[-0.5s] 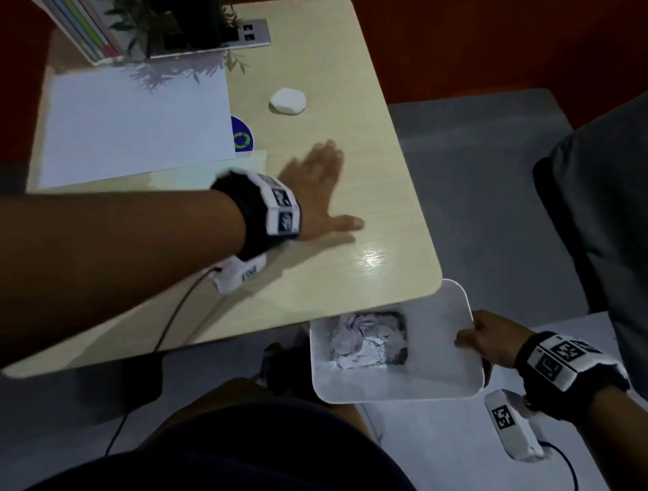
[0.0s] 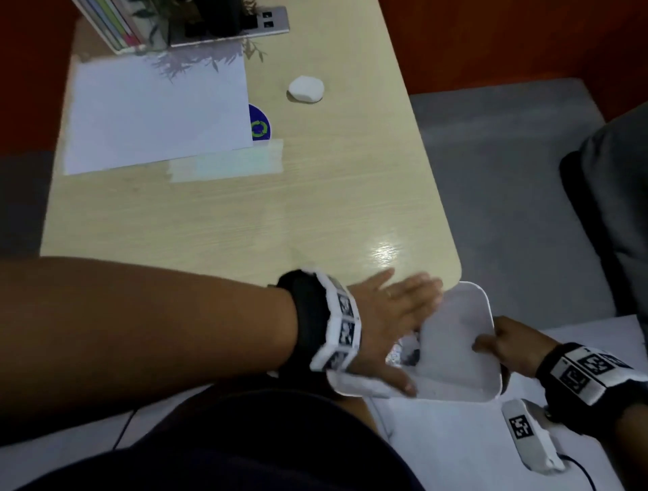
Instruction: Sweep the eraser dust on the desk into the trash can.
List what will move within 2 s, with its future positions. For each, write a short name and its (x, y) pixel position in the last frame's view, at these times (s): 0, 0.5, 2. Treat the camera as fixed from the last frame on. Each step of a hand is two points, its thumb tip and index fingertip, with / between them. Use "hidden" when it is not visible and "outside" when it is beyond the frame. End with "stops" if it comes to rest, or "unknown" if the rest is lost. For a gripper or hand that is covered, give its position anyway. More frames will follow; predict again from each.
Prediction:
white plastic trash can: (425, 349) (416, 347) (390, 347)
left hand: (413, 378)/(432, 286) (407, 356)/(422, 267) (309, 312)/(260, 236)
right hand: (476, 344)/(467, 346) (475, 344)/(464, 348) (449, 340)/(442, 345)

